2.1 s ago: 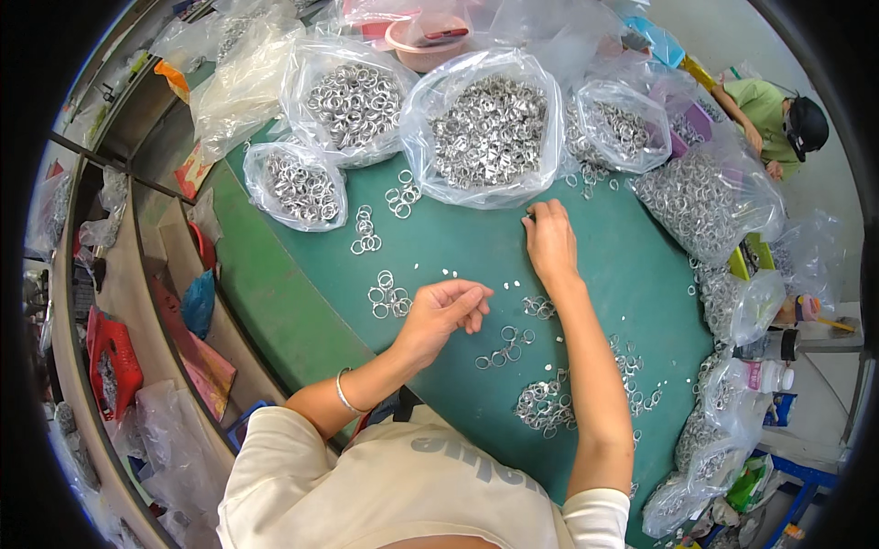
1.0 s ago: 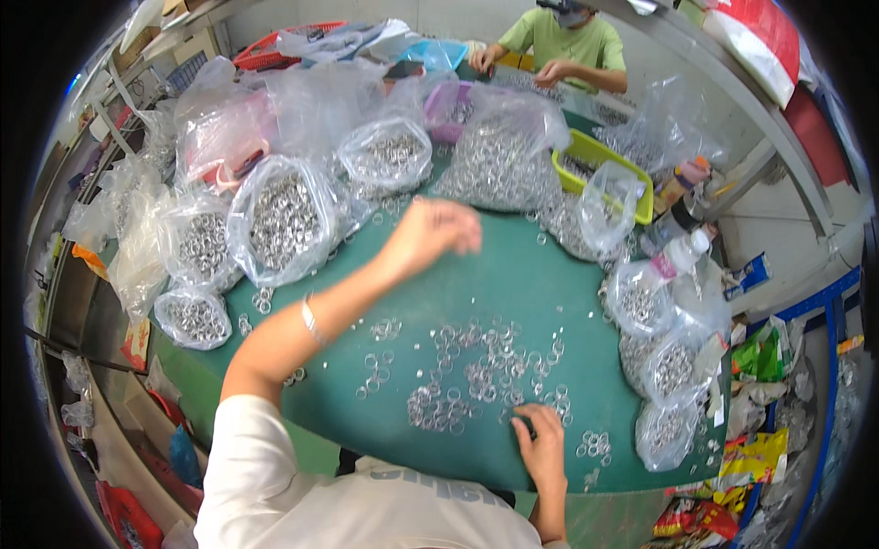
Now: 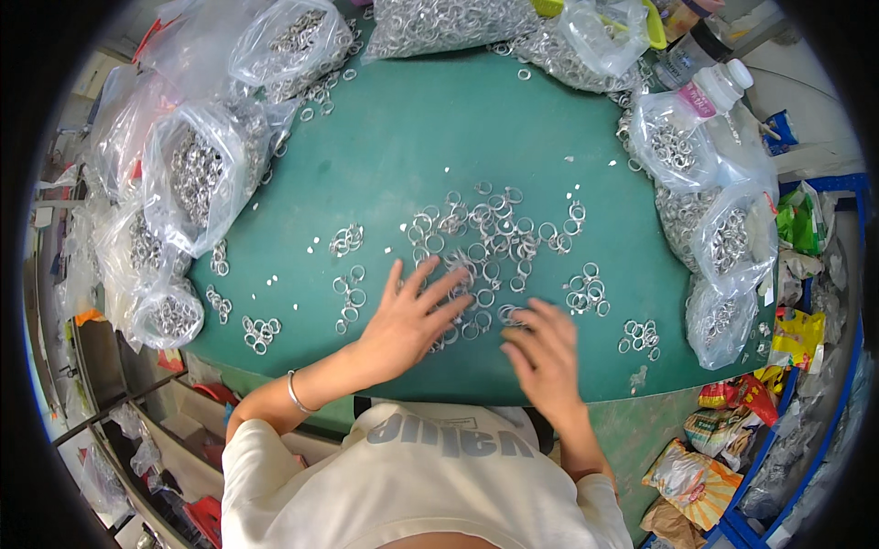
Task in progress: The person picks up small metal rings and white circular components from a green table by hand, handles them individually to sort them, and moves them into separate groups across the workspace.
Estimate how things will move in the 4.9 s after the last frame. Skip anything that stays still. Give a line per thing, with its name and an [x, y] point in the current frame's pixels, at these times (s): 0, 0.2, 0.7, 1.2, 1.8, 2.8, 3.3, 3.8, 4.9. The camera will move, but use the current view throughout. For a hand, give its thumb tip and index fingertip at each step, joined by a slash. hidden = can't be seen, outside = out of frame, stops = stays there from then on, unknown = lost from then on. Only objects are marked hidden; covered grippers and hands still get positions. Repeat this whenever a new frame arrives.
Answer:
left hand: [441, 323]/[466, 292] [427, 331]/[445, 303] [439, 323]/[446, 297] [440, 349]/[457, 338] [444, 338]/[447, 320] [350, 323]/[351, 300] [365, 305]/[358, 296] [337, 354]/[348, 357] [245, 278]/[233, 272]
right hand: [509, 345]/[511, 321] [529, 321]/[538, 297] [502, 309]/[505, 300] [506, 288]/[511, 273] [506, 333]/[506, 313] [459, 310]/[457, 288] [395, 308]/[389, 293] [379, 363]/[363, 348] [415, 300]/[406, 286]

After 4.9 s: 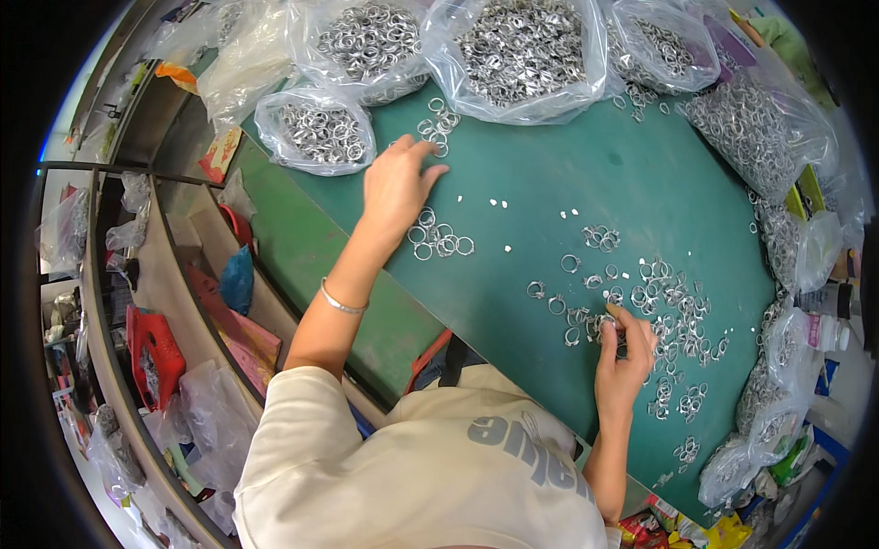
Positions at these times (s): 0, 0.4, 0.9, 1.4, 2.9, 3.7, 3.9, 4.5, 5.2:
small bunch of silver rings: hidden hidden hidden [528, 310] [525, 297] [546, 307] [502, 275] hidden hidden
left hand: [441, 166]/[434, 150] [400, 179]/[393, 174] [533, 296]/[539, 269] [550, 322]/[556, 311] [548, 304]/[554, 298] [571, 318]/[575, 310] [522, 275]/[522, 268] [280, 120]/[284, 112] [564, 278]/[582, 271]
right hand: [607, 325]/[610, 309] [625, 338]/[635, 324] [606, 354]/[617, 335] [565, 349]/[578, 329] [597, 350]/[620, 326] [597, 321]/[591, 313] [613, 315]/[611, 309] [617, 345]/[620, 336] [591, 376]/[624, 345]

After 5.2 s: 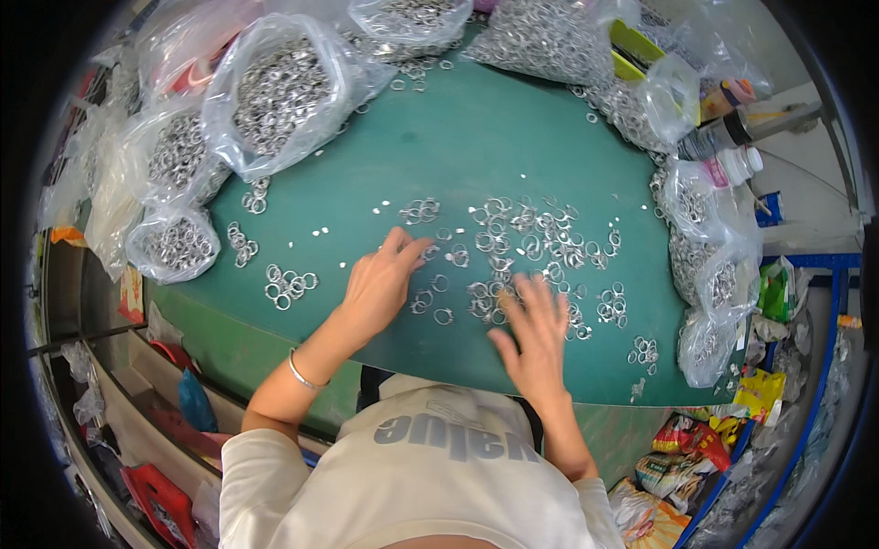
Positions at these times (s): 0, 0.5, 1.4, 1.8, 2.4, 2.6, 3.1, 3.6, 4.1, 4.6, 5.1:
handful of large silver rings: hidden hidden [518, 275] hidden hidden hidden hidden hidden [501, 308] [436, 314] [435, 309]
left hand: [410, 264]/[423, 249] [530, 252]/[538, 245] [522, 272]/[529, 267] [498, 309]/[504, 289] [477, 287]/[486, 257] [487, 264]/[502, 235] [497, 248]/[519, 220] [506, 265]/[522, 261] [504, 281]/[528, 286] [432, 308]/[457, 284] [429, 305]/[453, 283]
right hand: [490, 335]/[503, 293] [538, 305]/[545, 276] [578, 269]/[587, 246] [541, 319]/[551, 291] [544, 318]/[563, 287] [528, 290]/[556, 253] [549, 274]/[561, 240] [562, 246]/[561, 232] [547, 303]/[547, 284] [524, 298]/[526, 282] [527, 220]/[527, 214]

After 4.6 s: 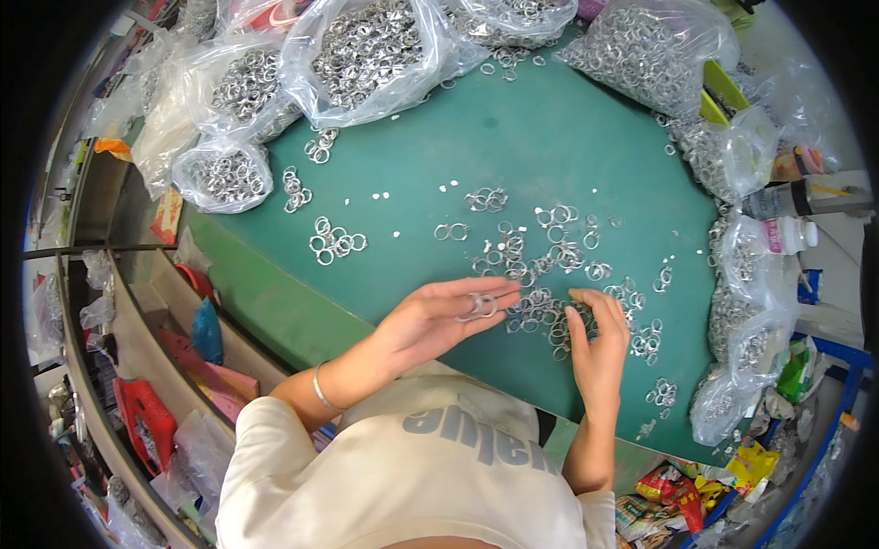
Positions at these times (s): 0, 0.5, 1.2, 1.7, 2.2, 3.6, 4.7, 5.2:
handful of large silver rings: [478, 307] [477, 301] [407, 301] [310, 281] [327, 274] [331, 258] [445, 293] [460, 311]
silver ring: hidden hidden [545, 241] [360, 242] stops
left hand: [476, 301]/[505, 282] [473, 297]/[501, 280] [397, 288]/[423, 271] [298, 281]/[312, 257] [317, 276]/[332, 253] [325, 263]/[328, 238] [433, 297]/[447, 269] [446, 308]/[467, 284]
right hand: [566, 312]/[572, 296] [585, 235]/[587, 229] [550, 259]/[551, 249] [383, 248]/[377, 236] [402, 285]/[397, 274] [653, 394]/[655, 393] [641, 363]/[655, 355] [506, 327]/[513, 296]

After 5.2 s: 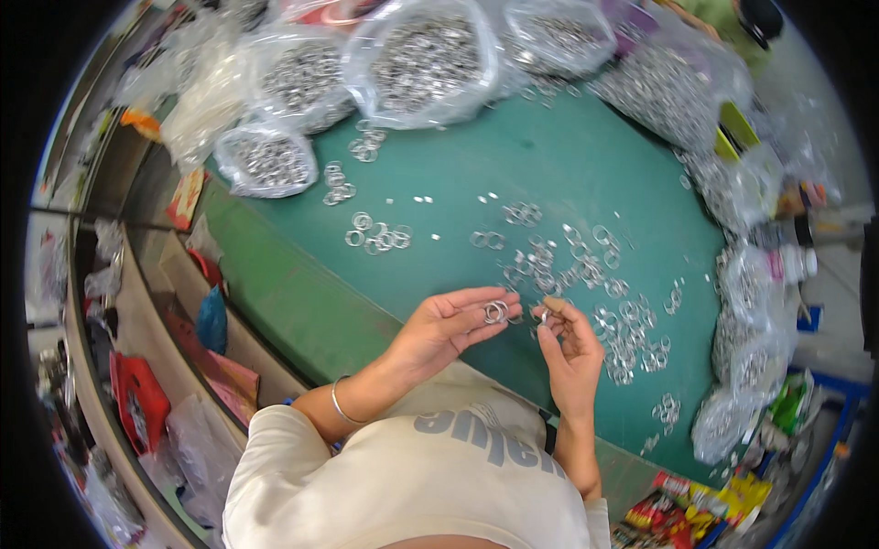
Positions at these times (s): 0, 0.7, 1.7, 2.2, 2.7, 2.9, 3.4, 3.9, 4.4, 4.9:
handful of large silver rings: [496, 313] [347, 245] [379, 200] [379, 167] [379, 139] [369, 150] stops
silver ring: [547, 317] [372, 191] hidden hidden hidden hidden hidden hidden hidden hidden
left hand: [483, 309]/[502, 290] [339, 249]/[347, 233] [371, 164]/[405, 155] [365, 183]/[376, 160] [380, 146]/[385, 123] [487, 291]/[507, 249] [501, 273]/[519, 265] [525, 314]/[549, 299] [534, 317]/[556, 308] [585, 365]/[598, 356]
right hand: [534, 333]/[544, 304] [376, 200]/[369, 180] [541, 340]/[539, 326] [537, 345]/[535, 333] [564, 353]/[581, 331] [538, 349]/[556, 312] [637, 339]/[640, 321] [641, 362]/[648, 342] [600, 360]/[610, 355] [600, 368]/[608, 363]

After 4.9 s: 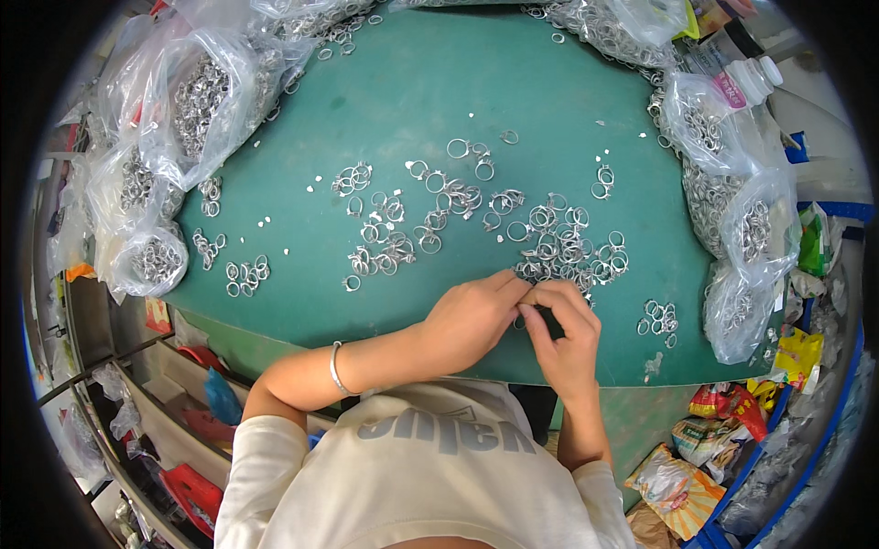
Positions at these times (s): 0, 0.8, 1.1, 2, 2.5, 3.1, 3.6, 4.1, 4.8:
tangled silver rings: hidden [544, 267] [533, 272] [514, 296] [524, 295] [518, 312] [554, 282] [506, 291] [503, 314]
left hand: [514, 308]/[525, 291] [533, 277]/[535, 269] [509, 272]/[524, 267] [504, 290]/[521, 271] [507, 309]/[517, 282] [498, 314]/[512, 304] [482, 277]/[486, 269] [483, 296]/[486, 279] [494, 337]/[483, 312]
right hand: [533, 305]/[536, 296] [560, 272]/[559, 255] [558, 276]/[561, 257] [519, 300]/[524, 283] [527, 294]/[522, 270] [529, 297]/[512, 288] [565, 273]/[542, 261] [514, 285]/[503, 291] [499, 315]/[501, 312]

